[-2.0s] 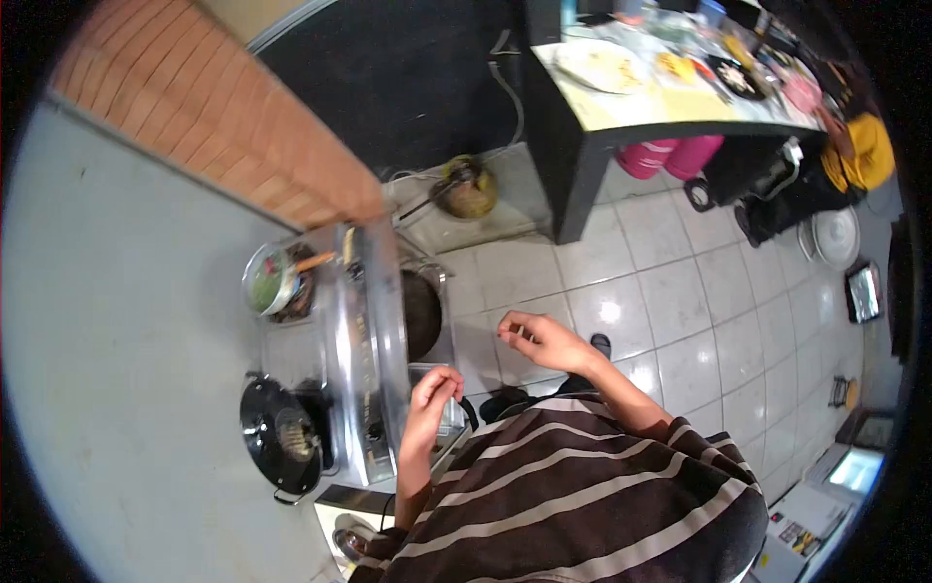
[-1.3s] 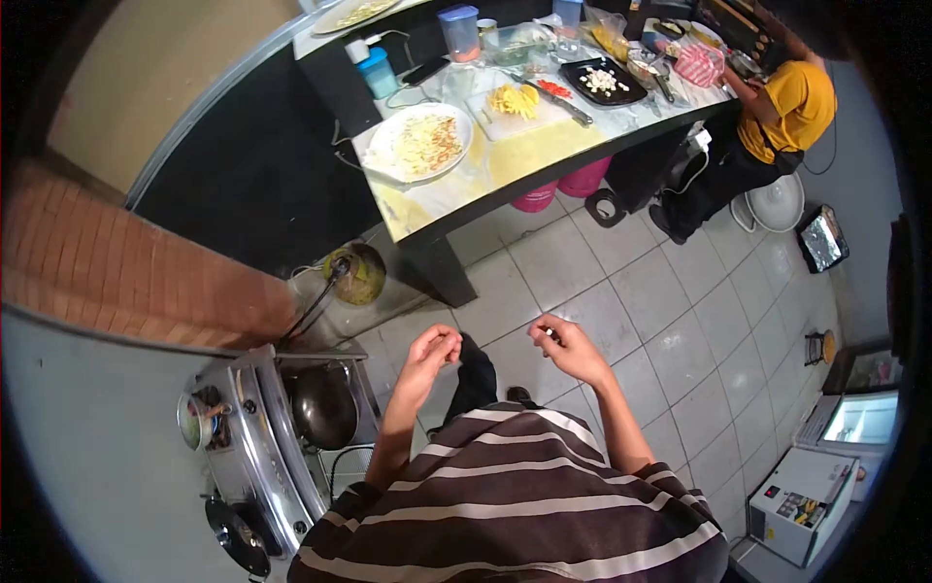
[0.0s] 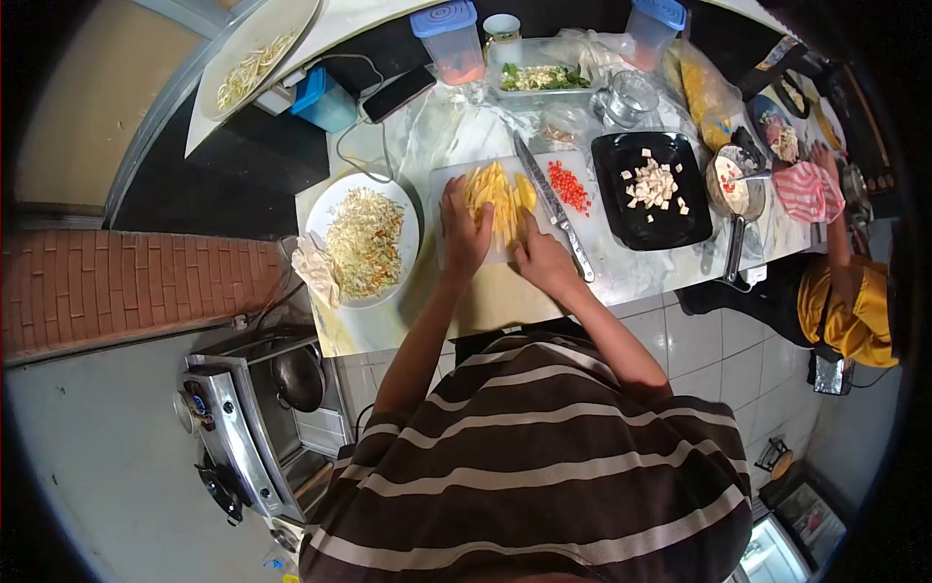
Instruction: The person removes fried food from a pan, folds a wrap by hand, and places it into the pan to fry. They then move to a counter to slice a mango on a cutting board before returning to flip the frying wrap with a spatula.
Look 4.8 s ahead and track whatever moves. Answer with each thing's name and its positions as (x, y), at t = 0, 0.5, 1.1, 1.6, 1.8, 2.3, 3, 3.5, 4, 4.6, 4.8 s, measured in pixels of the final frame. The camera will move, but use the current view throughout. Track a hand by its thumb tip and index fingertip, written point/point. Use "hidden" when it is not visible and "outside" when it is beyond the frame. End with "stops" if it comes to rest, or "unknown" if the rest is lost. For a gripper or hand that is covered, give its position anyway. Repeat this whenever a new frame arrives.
left hand: (488, 207)/(463, 179) (482, 200)/(459, 178) (486, 195)/(463, 177) (503, 208)/(477, 181) (539, 223)/(524, 193) (554, 198)/(547, 170) (542, 204)/(539, 174) (511, 237)/(502, 213) (511, 240)/(500, 214) (511, 247)/(470, 202) (507, 243)/(473, 200)
right hand: (518, 247)/(531, 210) (506, 245)/(525, 206) (506, 237)/(525, 203) (586, 191)/(582, 179) (602, 178)/(601, 169) (592, 173)/(595, 166) (577, 241)/(597, 223) (569, 247)/(587, 217) (560, 244)/(582, 233) (522, 237)/(524, 201) (513, 238)/(519, 200)

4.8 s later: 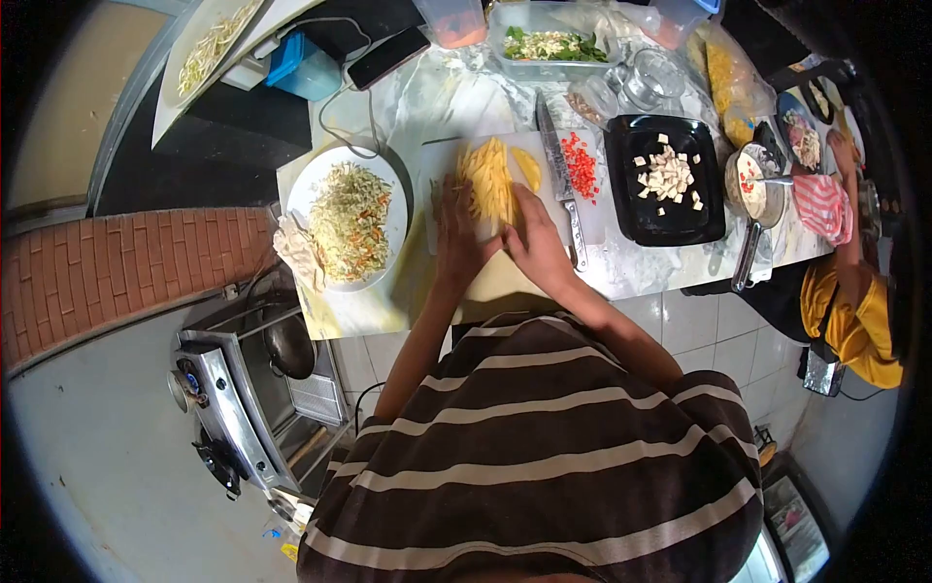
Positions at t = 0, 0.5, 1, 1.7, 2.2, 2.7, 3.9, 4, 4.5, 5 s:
pile of yellow mango strips: (486, 178) (487, 174) (484, 163) (464, 155) (476, 172) (477, 179) stops
left hand: (504, 230)/(467, 183) (502, 212)/(472, 166) (464, 170)/(451, 143) (433, 158)/(439, 139) (439, 195)/(428, 174) (469, 230)/(461, 224) (414, 370)/(408, 360) (399, 385)/(389, 379) (363, 495)/(350, 498) (336, 508)/(340, 506)
right hand: (510, 228)/(519, 186) (499, 221)/(515, 180) (483, 187)/(507, 155) (467, 176)/(487, 141) (503, 198)/(505, 166) (516, 222)/(508, 198) (363, 447)/(363, 445) (346, 449)/(346, 446) (324, 497)/(327, 494) (301, 477)/(309, 479)

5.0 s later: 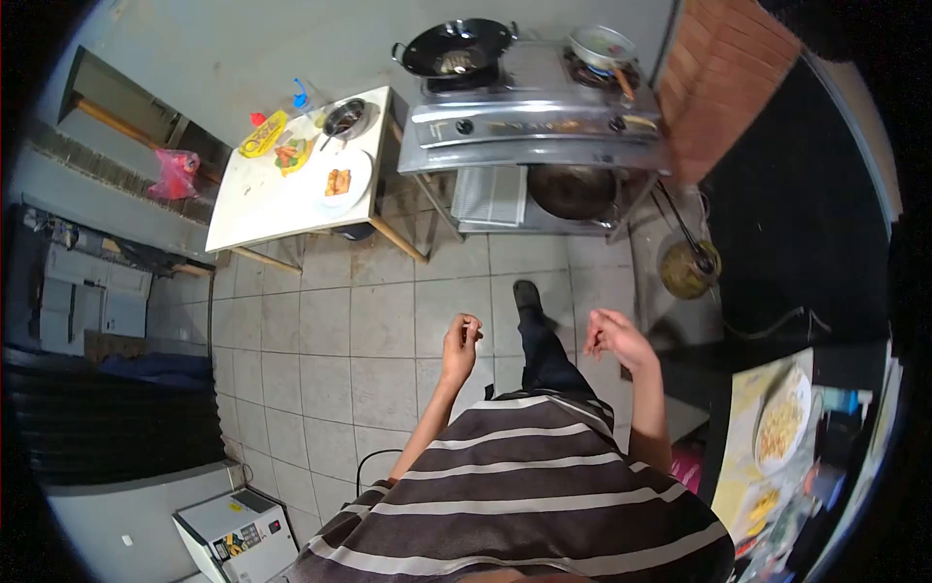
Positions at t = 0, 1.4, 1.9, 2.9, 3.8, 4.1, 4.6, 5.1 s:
slotted spatula: (460, 60) (412, 25) (423, 19) (431, 11) (429, 11) (427, 1) (427, 15) (432, 0)
folded square wrap: (453, 63) (453, 63) (453, 63) (453, 63) (453, 63) (443, 46) (428, 31) (428, 31)
left hand: (480, 321)/(479, 324) (371, 137)/(375, 143) (384, 120)/(389, 124) stops
right hand: (594, 312)/(590, 328) (458, 43)/(467, 42) (468, 27)/(471, 32) (464, 4)/(478, 9) (461, 7)/(474, 12) outside (463, 6)/(475, 13) outside/(477, 0)

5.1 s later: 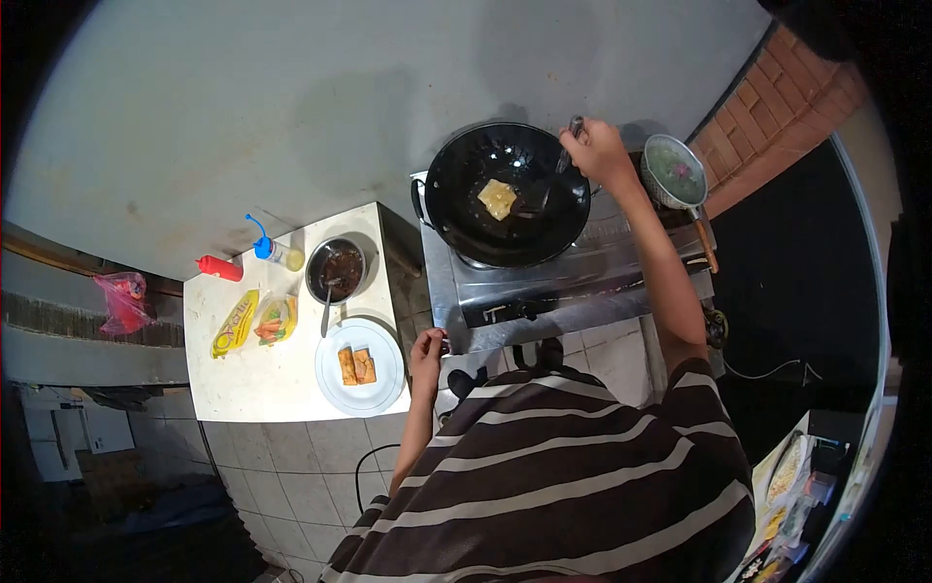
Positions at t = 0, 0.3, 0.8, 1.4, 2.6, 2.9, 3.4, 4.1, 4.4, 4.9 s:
slotted spatula: (548, 184) (523, 179) (563, 189) (542, 174) (539, 192) (548, 192) (554, 204) (544, 210) (541, 205) (526, 173)
left hand: (438, 332)/(445, 334) (435, 332)/(443, 334) (434, 334)/(441, 335) (433, 335)/(440, 337) (430, 334)/(439, 336) (433, 332)/(441, 334) (421, 334)/(429, 337) (420, 336)/(427, 339) (420, 334)/(429, 337) (426, 330)/(434, 334)
right hand: (562, 131)/(577, 145) (536, 158)/(544, 159) (562, 149)/(574, 152) (569, 131)/(581, 140) (557, 141)/(572, 154) (569, 140)/(582, 150) (562, 149)/(578, 157) (557, 158)/(572, 167) (564, 152)/(577, 164) (538, 152)/(540, 147)

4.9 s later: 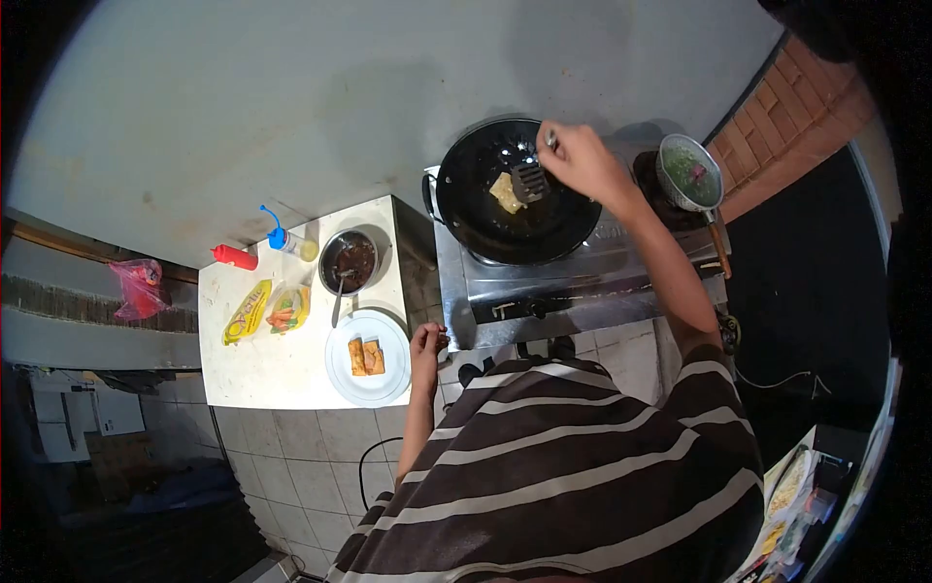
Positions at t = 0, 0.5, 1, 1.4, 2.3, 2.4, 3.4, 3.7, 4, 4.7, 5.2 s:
slotted spatula: (534, 171) (544, 165) (564, 199) (552, 201) (535, 173) (531, 177) (565, 166) (566, 166) (568, 157) (537, 169) (537, 171)
folded square wrap: (508, 191) (509, 193) (509, 193) (513, 194) (511, 192) (511, 192) (511, 192) (511, 192) (511, 192) (494, 207) (495, 211)
left hand: (433, 324)/(441, 328) (432, 330)/(440, 335) (434, 331)/(443, 335) (434, 335)/(442, 339) (436, 339)/(444, 341) (436, 338)/(444, 342) (442, 332)/(450, 336) (485, 339)/(493, 341) (491, 339)/(499, 342) (475, 344)/(484, 347) (474, 339)/(482, 342)
right hand: (546, 150)/(549, 145) (563, 178)/(565, 170) (572, 157)/(584, 163) (572, 155)/(584, 163) (555, 152)/(559, 149) (553, 175)/(554, 167) (571, 127)/(574, 126) (568, 127)/(570, 129) (563, 120)/(564, 118) (555, 126)/(549, 133) (553, 124)/(547, 131)

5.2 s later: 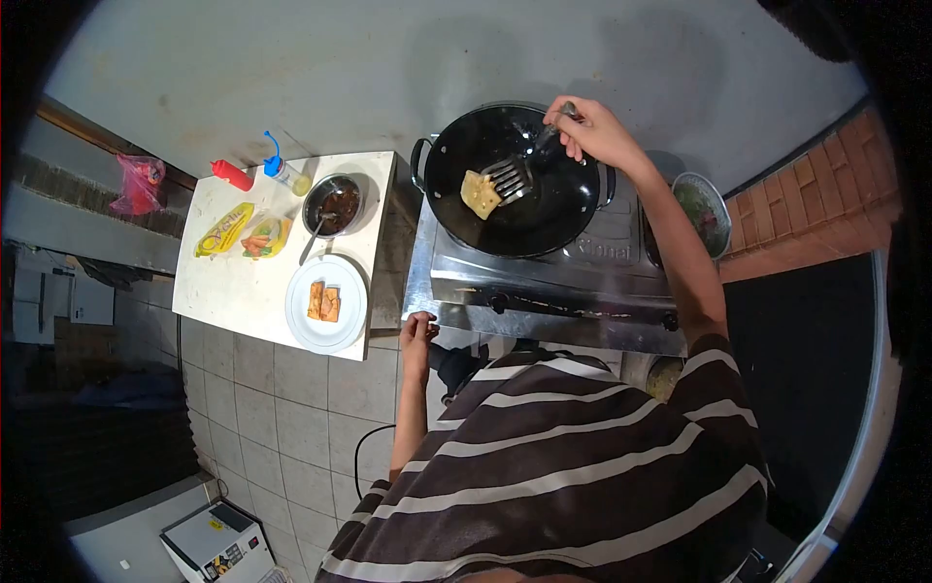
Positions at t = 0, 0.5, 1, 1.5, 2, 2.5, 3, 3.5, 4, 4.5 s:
slotted spatula: (526, 162) (533, 143) (548, 188) (527, 216) (517, 191) (523, 192) (538, 186) (532, 131) (504, 126) (497, 136)
left hand: (424, 313)/(432, 319) (418, 319)/(426, 323) (415, 311)/(422, 314) (384, 290)/(390, 296) (397, 294)/(405, 299) (401, 301)/(408, 305) (395, 292)/(403, 297) (379, 297)/(386, 301) (390, 306)/(399, 311) (390, 314)/(400, 320)
right hand: (556, 118)/(549, 124) (550, 113)/(553, 112) (612, 174)/(605, 182) (609, 221)/(596, 223) (578, 198)/(564, 200) (563, 197)/(556, 201) (581, 186)/(576, 190) (566, 129)/(560, 122) (533, 104)/(524, 106) (535, 99)/(527, 105)

